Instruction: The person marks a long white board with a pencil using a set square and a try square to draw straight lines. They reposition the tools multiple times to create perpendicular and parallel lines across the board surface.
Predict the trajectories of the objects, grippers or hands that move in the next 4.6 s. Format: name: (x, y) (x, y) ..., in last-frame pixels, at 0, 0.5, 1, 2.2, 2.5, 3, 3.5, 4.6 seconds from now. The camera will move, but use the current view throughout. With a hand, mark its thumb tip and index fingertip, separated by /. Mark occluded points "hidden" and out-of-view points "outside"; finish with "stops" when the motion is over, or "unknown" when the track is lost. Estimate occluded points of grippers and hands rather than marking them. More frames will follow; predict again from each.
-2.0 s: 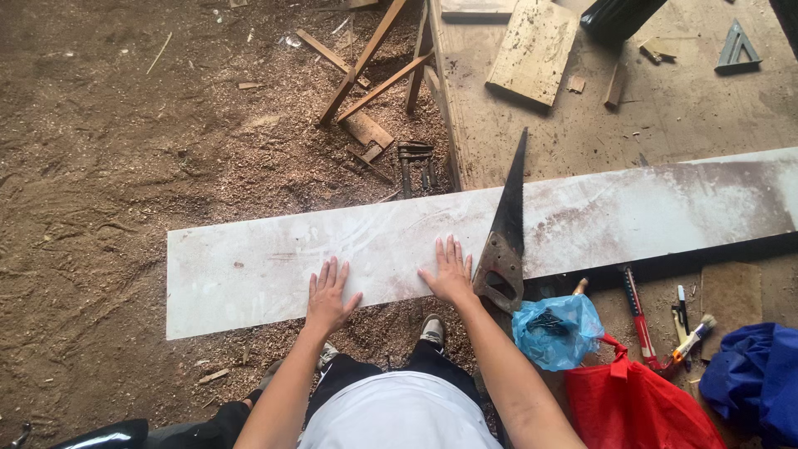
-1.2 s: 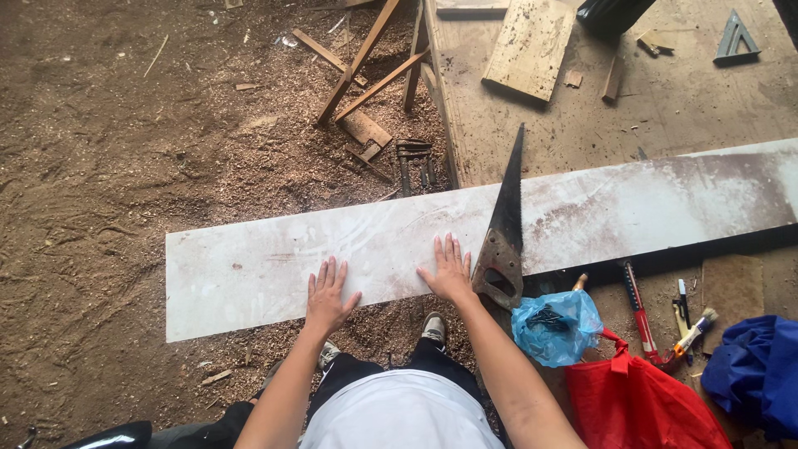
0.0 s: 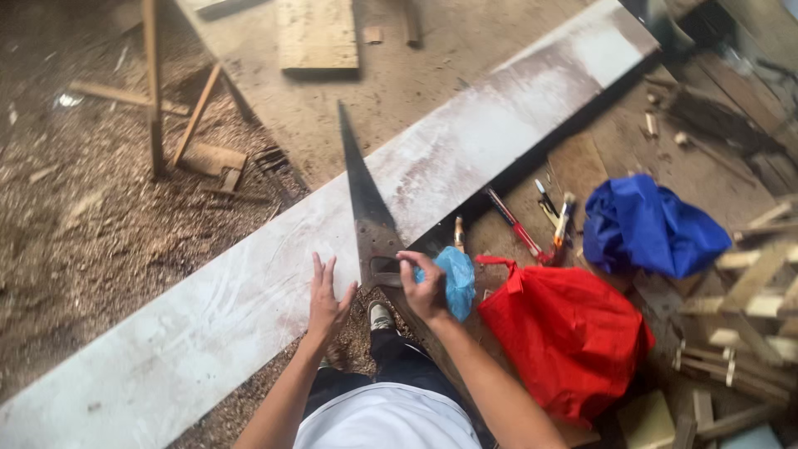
black marker with white cap: (546, 197) (546, 197) (546, 197) (567, 195) (565, 193) (508, 267) (504, 270) (569, 266)
light blue plastic bag: (454, 279) (489, 281) (447, 293) (447, 293) (447, 293) (451, 306) (448, 299) (488, 247)
left hand: (355, 283)/(332, 257) (463, 284)/(466, 255) (538, 246)/(555, 231) (543, 192)/(544, 189) (515, 210)/(518, 205) (500, 285)/(503, 247) (467, 233)/(465, 232) (499, 204)/(500, 206)
right hand: (404, 261)/(401, 253) (527, 292)/(531, 283) (572, 257)/(575, 254) (565, 199)/(571, 202) (570, 199)/(567, 199) (503, 268)/(506, 261) (491, 275)/(496, 273) (550, 271)/(549, 264)

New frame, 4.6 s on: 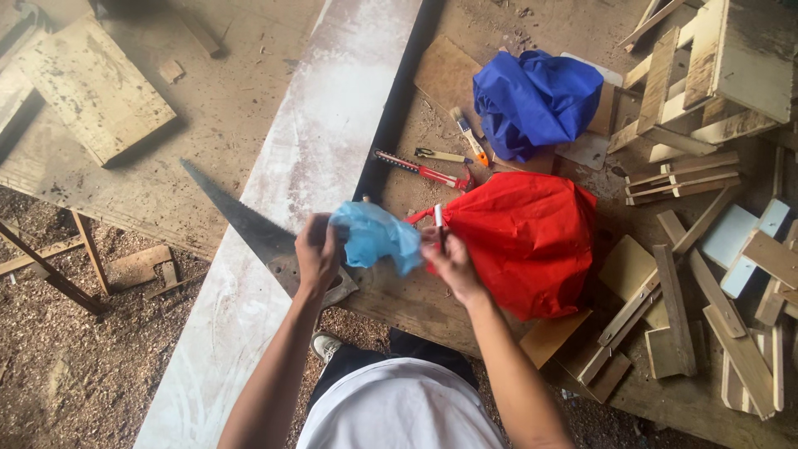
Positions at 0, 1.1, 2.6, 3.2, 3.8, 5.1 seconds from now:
long white board: (299, 193) (299, 193) (302, 271) (308, 260) (299, 241) (299, 241)
black marker with white cap: (440, 227) (331, 286) (215, 426) (226, 420) (238, 427) (341, 307)
light blue plastic bag: (375, 237) (364, 119) stops
left hand: (336, 219)/(340, 217) (230, 360)/(204, 352) outside outside outside (248, 378)/(211, 374)
right hand: (424, 247)/(424, 236) (341, 294)/(342, 278) (250, 390)/(238, 381) (266, 385)/(248, 379) (274, 390)/(255, 381) (343, 293)/(347, 292)

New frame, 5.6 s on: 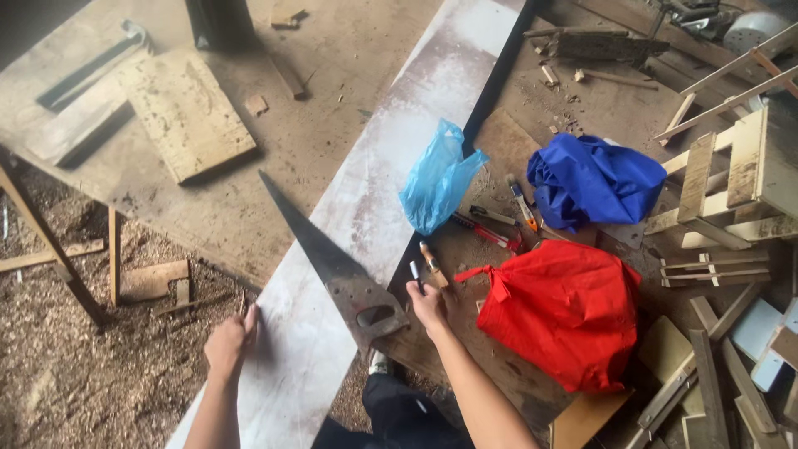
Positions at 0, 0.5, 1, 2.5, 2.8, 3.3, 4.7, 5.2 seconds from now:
long white board: (364, 224) (373, 204) (382, 197) (386, 219) (389, 220) (391, 217) (397, 210) (402, 218)
black marker with white cap: (416, 277) (402, 256) (404, 250) (394, 277) (395, 274) (406, 262) (390, 284) (390, 282)
left hand: (256, 310)/(246, 331) (256, 294)/(246, 325) (260, 281)/(247, 313) (263, 298)/(245, 333) (273, 297)/(253, 329) (275, 286)/(263, 312) (299, 267)/(281, 278) (302, 270)/(283, 296)
right hand: (411, 287)/(410, 291) (390, 256)/(410, 262) (392, 251)/(413, 255) (388, 279)/(394, 291) (388, 275)/(400, 284) (400, 260)/(412, 271) (384, 287)/(403, 285) (381, 288)/(400, 288)

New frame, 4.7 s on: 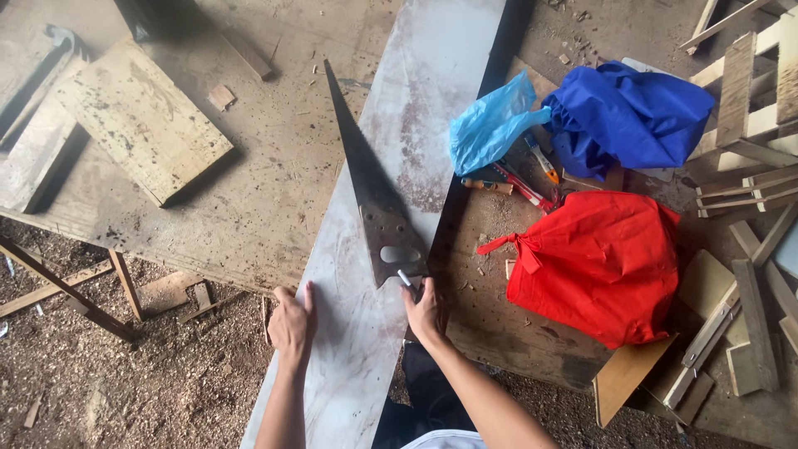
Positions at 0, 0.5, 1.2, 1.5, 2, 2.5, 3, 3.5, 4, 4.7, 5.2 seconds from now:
long white board: (399, 187) (406, 195) (402, 202) (394, 193) (396, 197) (398, 194) (363, 253) (358, 274) (326, 332) (457, 167) (457, 167)
black marker with white cap: (408, 283) (407, 280) (412, 280) (415, 280) (416, 276) (418, 268) (411, 273) (309, 395) (298, 413) (237, 423) (149, 377)
left hand: (307, 286)/(292, 299) (311, 285)/(297, 313) (286, 342)/(282, 373) (287, 347)/(285, 366) (292, 349)/(292, 365) (293, 330)/(290, 362) (283, 362)/(271, 362) (258, 429)/(257, 426) outside outside/(187, 432) (77, 422)/(94, 405)
right hand: (402, 288)/(421, 282) (399, 290)/(418, 285) (400, 291)/(422, 280) (402, 293)/(424, 281) (404, 292)/(425, 279) (407, 282)/(426, 269) (399, 293)/(416, 278) (323, 399)/(315, 389) (305, 422)/(303, 409) (246, 438)/(248, 425) (145, 399)/(154, 388)

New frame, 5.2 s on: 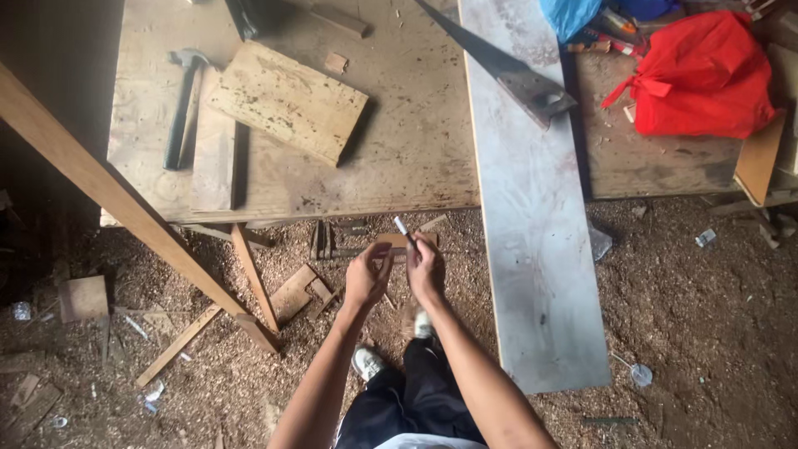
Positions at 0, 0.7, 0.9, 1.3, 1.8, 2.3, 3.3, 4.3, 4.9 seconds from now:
black marker with white cap: (407, 234) (391, 53) (400, 19) outside outside outside outside (395, 55) (477, 170)
grey triangular set square: hidden outside outside outside outside outside outside (382, 60) (459, 186)
left hand: (390, 256)/(390, 248) (362, 59)/(360, 58) (371, 24)/(369, 24) outside outside outside outside (392, 76)/(392, 67) (473, 198)/(472, 185)
right hand: (413, 251)/(411, 246) (394, 63)/(394, 61) (401, 26)/(402, 25) outside outside outside outside (393, 60)/(402, 67) (474, 189)/(470, 189)

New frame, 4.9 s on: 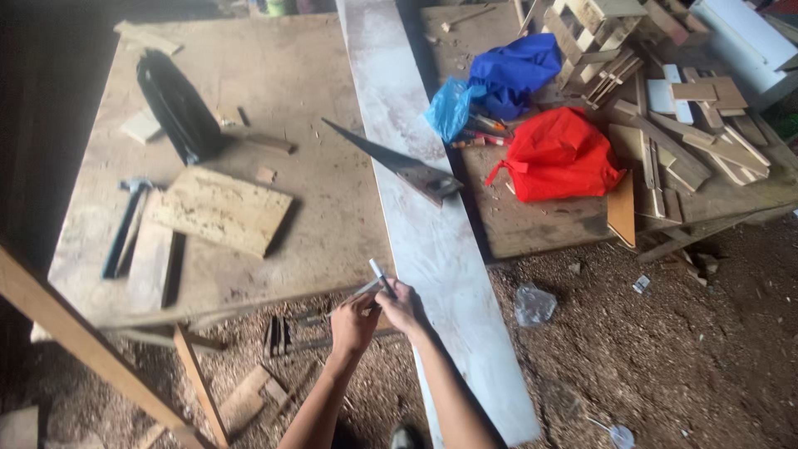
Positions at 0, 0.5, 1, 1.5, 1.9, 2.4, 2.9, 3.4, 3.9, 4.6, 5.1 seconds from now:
black marker with white cap: (382, 278) (473, 349) (549, 361) (536, 328) (497, 296) (461, 271) (458, 265) (452, 263) (447, 269) stops
grey triangular set square: (362, 296) (441, 372) (512, 380) (519, 353) (483, 320) (485, 312) (464, 328) (454, 321) (468, 319) (472, 305) (470, 306)
left hand: (378, 304)/(375, 292) (463, 395)/(460, 380) (508, 401)/(486, 366) (515, 379)/(489, 350) (493, 349)/(459, 324) (478, 325)/(473, 334) (481, 339)/(481, 343) (474, 328)/(477, 334) (488, 325)/(491, 329) (466, 319)/(447, 324) (462, 325)/(447, 322)
right hand: (380, 295)/(380, 295) (468, 373)/(459, 356) (551, 388)/(528, 366) (543, 346)/(543, 343) (499, 305)/(504, 306) (470, 279)/(464, 275) (463, 268)/(460, 266) (460, 263)/(450, 264) (449, 271)/(446, 273) stops

